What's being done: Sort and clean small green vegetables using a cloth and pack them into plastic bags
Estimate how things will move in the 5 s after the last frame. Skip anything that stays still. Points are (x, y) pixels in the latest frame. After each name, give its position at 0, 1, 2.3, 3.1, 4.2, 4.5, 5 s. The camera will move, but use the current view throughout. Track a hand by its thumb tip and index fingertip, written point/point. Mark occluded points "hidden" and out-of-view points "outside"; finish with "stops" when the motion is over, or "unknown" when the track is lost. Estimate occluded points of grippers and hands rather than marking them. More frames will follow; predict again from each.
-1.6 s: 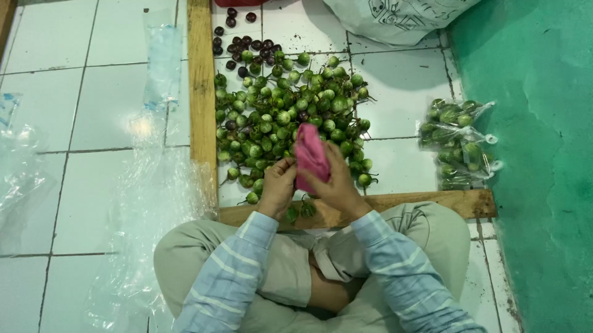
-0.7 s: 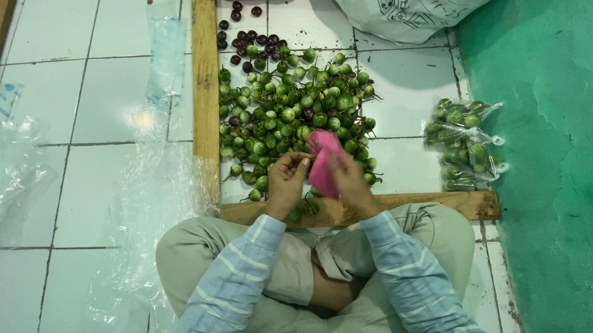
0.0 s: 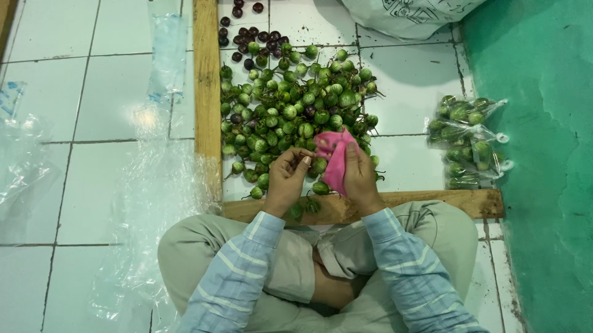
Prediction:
pink cloth: (336, 157) (351, 157) (333, 162) (343, 157) stops
small clear plastic bag: hidden hidden hidden (189, 179) (259, 132) (304, 149) (295, 145)
small round green eggplant: (319, 165) (332, 201) (324, 217) stops
left hand: (306, 157)/(312, 156) (326, 197)/(326, 196) (301, 200)/(295, 196) (174, 184)/(175, 180) (263, 163)/(265, 154) (292, 167)/(294, 163) (295, 174)/(283, 151)
right hand: (345, 136)/(326, 163) (361, 138)/(342, 149) (327, 173)/(340, 150) (203, 189)/(211, 174) (289, 157)/(285, 149) (303, 171)/(300, 165) (309, 166)/(312, 153)

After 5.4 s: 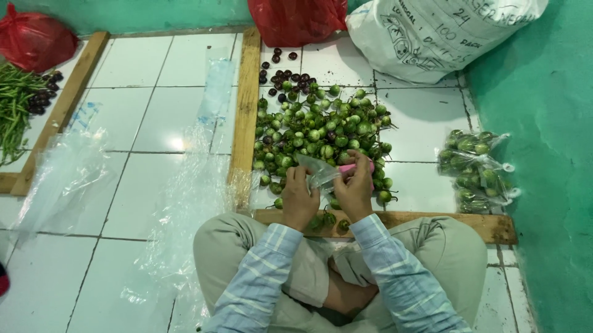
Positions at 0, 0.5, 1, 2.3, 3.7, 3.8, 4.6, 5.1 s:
small clear plastic bag: (320, 172) (319, 178) (310, 177) (307, 169) (307, 188) (310, 190) (315, 194) (315, 192)
small round green eggplant: (316, 222) (316, 222) hidden (322, 182) hidden hidden hidden hidden
small round green eggplant: (330, 219) (330, 219) (330, 219) (330, 219) (333, 189) (340, 183) hidden hidden
left hand: (309, 185)/(311, 174) (307, 178)/(308, 179) (299, 174)/(299, 170) (310, 181)/(313, 181) (294, 177)/(296, 176) (298, 177)/(298, 176) (307, 179)/(308, 178) (303, 183)/(305, 182)
right hand: (342, 177)/(349, 152) (326, 194)/(333, 173) (313, 226)/(312, 215) (320, 185)/(327, 176) (326, 201)/(330, 195) (338, 187)/(334, 183) (316, 190)/(313, 184) (347, 220)/(350, 221)

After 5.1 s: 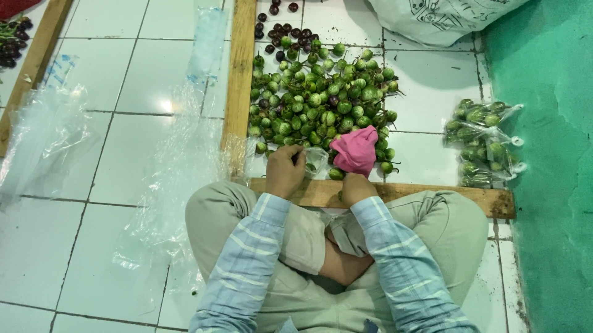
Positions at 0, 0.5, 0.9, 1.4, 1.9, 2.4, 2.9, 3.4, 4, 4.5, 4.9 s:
small clear plastic bag: (315, 161) (314, 161) (311, 157) (315, 162) (324, 166) (322, 169) (322, 183) (327, 190) (324, 193) (337, 169) (310, 187)
small round green eggplant: (341, 195) (321, 158) hidden hidden hidden hidden hidden hidden hidden hidden hidden
left hand: (302, 151)/(304, 151) (306, 151)/(307, 151) (301, 145)/(305, 145) (309, 157)/(306, 150) (318, 160)/(319, 152) (313, 166)/(315, 162) (307, 172)/(313, 167) (310, 173)/(316, 172) (302, 170)/(311, 151) (326, 169)/(335, 181) (324, 193)/(321, 189)
right hand: (346, 191)/(348, 192) (333, 161)/(330, 155) (317, 176)/(308, 149) (326, 166)/(323, 162) (330, 161)/(327, 155) (333, 163)/(331, 158) (329, 175)/(327, 166) (344, 172)/(338, 158) (323, 176)/(340, 190) (367, 119)/(383, 137) (332, 184)/(332, 180)

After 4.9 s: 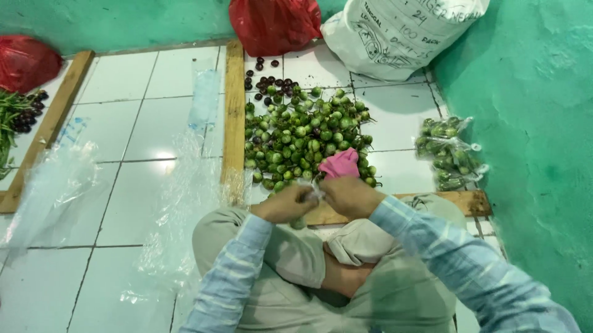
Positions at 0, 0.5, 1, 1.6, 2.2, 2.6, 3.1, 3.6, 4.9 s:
small clear plastic bag: (306, 203) (350, 156) (334, 175) (322, 173) (327, 173) (322, 173) (321, 180) (362, 159) (442, 149)
left hand: (318, 206)/(316, 205) (339, 164)/(350, 158) (326, 171)/(334, 165) (320, 171)/(321, 171) (324, 164)/(325, 165) (316, 170)/(315, 173) (321, 163)/(326, 161) (357, 148)/(353, 144) (409, 183)/(408, 176)
right hand: (325, 199)/(324, 197) (347, 189)/(343, 202) (329, 158)/(324, 162) (324, 177)/(317, 162) (330, 170)/(328, 154) (326, 167)/(324, 154) (324, 168)/(325, 162) (368, 151)/(369, 145) (432, 148)/(438, 147)

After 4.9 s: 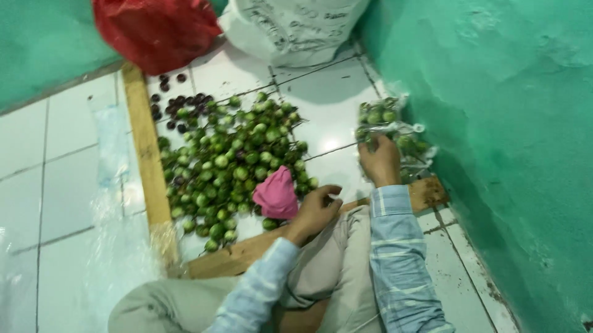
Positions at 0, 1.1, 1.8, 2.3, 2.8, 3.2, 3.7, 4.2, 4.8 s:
pink cloth: (276, 193) (276, 184) (287, 172) (280, 177) (251, 194) (239, 204) (248, 207) (263, 193) (245, 208)
small clear plastic bag: (372, 143) (366, 167) stops
small round green eggplant: hidden hidden hidden (263, 197) hidden hidden hidden (246, 200) hidden
left hand: (340, 201)/(340, 189) (251, 258)/(246, 248) (261, 217)/(253, 207) (250, 200)/(257, 193) (250, 202)/(255, 197) (244, 199)/(247, 195) (254, 205)/(255, 197) (236, 198)/(237, 195) (255, 206)/(251, 199)
right hand: (361, 146)/(370, 139) (288, 176)/(281, 177) (318, 152)/(295, 151) (281, 151)/(275, 145) (247, 186)/(249, 193) (238, 212)/(241, 186) (247, 201)/(255, 208) (276, 179)/(269, 185) (244, 202)/(252, 206)

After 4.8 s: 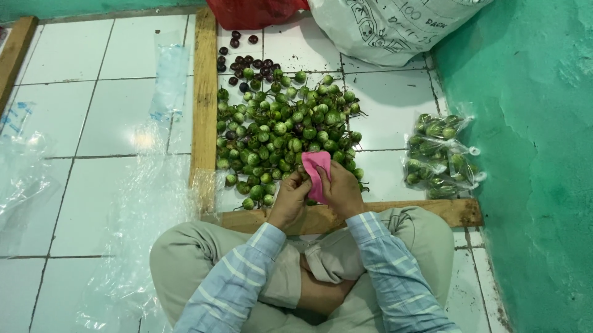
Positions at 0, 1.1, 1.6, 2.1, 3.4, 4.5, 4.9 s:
pink cloth: (317, 173) (340, 168) (316, 174) (320, 177) (318, 184) (361, 163) (348, 167)
small round green eggplant: hidden (315, 180) hidden hidden hidden (292, 220) (292, 220)
left hand: (317, 176)/(315, 168) (306, 172)/(302, 165) (313, 178)/(311, 167) (325, 193)/(323, 183) (311, 178)/(305, 173) (305, 187)/(290, 181) (302, 176)/(300, 180)
right hand: (317, 167)/(318, 174) (345, 147)/(337, 145) (312, 169)/(317, 179) (319, 178)/(317, 174) (311, 174)/(313, 187) (359, 146)/(349, 163) (351, 151)/(347, 170)

